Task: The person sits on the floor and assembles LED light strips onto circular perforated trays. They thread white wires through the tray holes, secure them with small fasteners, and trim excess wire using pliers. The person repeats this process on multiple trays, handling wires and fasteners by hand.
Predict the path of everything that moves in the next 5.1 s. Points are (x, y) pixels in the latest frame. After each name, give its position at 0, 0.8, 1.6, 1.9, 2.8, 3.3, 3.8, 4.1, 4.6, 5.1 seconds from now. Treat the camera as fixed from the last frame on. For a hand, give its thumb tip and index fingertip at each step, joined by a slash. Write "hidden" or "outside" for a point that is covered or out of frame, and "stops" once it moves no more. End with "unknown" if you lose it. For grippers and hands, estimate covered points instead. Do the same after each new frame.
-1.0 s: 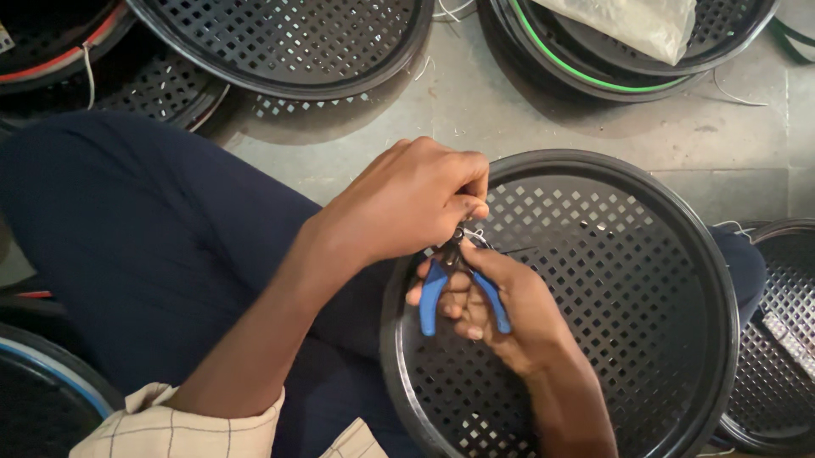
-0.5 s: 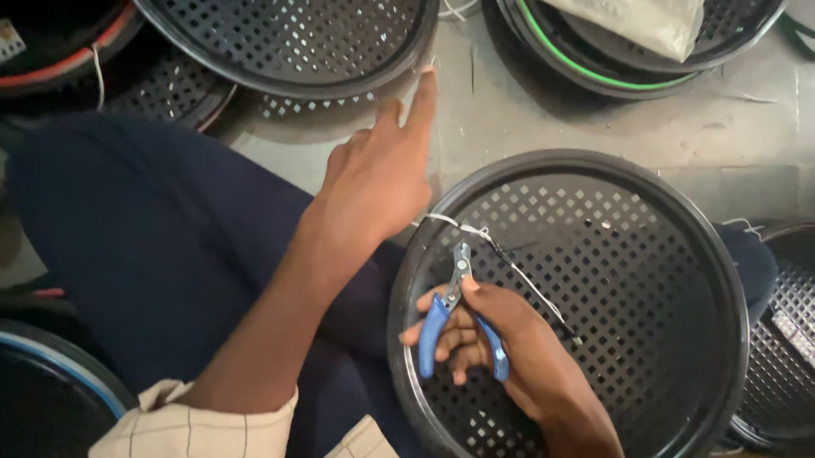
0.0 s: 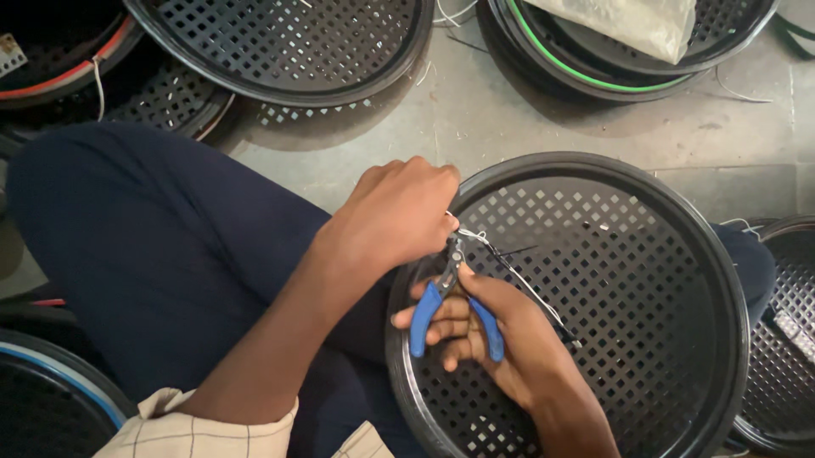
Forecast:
blue-handled pliers: (453, 290) (438, 279) (443, 285) (444, 288) (593, 250) (602, 239) stops
white wire: (476, 237) (476, 237) (474, 238) (473, 235) (484, 236) (473, 235) (469, 221) (471, 220) (479, 220) (478, 221)
left hand: (447, 220)/(434, 200) (449, 213)/(431, 201) (450, 208)/(432, 197) (459, 204)/(430, 200) (460, 230)/(465, 222) (409, 182)/(389, 185) (444, 195)/(451, 225) (463, 219)/(472, 209) (468, 214)/(462, 212) (469, 208)/(461, 210)
right hand: (473, 268)/(421, 292) (468, 252)/(409, 270) (465, 249)/(424, 274) (456, 251)/(428, 289) (579, 251)/(610, 219) (500, 246)/(518, 210) (477, 233)/(488, 226) (479, 230)/(493, 219) (483, 235)/(494, 227) (490, 237)/(493, 219)

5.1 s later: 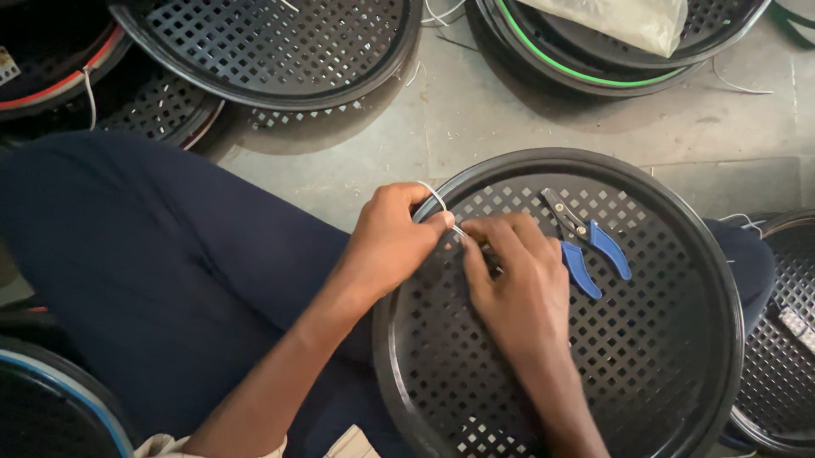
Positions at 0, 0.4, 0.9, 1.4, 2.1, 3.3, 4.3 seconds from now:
white wire: (456, 228) (462, 233) (472, 236) (474, 239) (479, 235) (474, 230) (452, 219)
small black zip tie: hidden hidden hidden hidden hidden outside (464, 196)
left hand: (447, 215)/(441, 217) (446, 213)/(439, 224) (457, 218)/(449, 226) (461, 219)/(449, 225) (464, 214)/(456, 215) (460, 210)/(450, 209) (435, 204)/(433, 202)
right hand: (467, 245)/(470, 226) (564, 245)/(551, 217) (699, 91)/(695, 80) outside outside (674, 12)/(674, 7) (474, 185)/(478, 172)

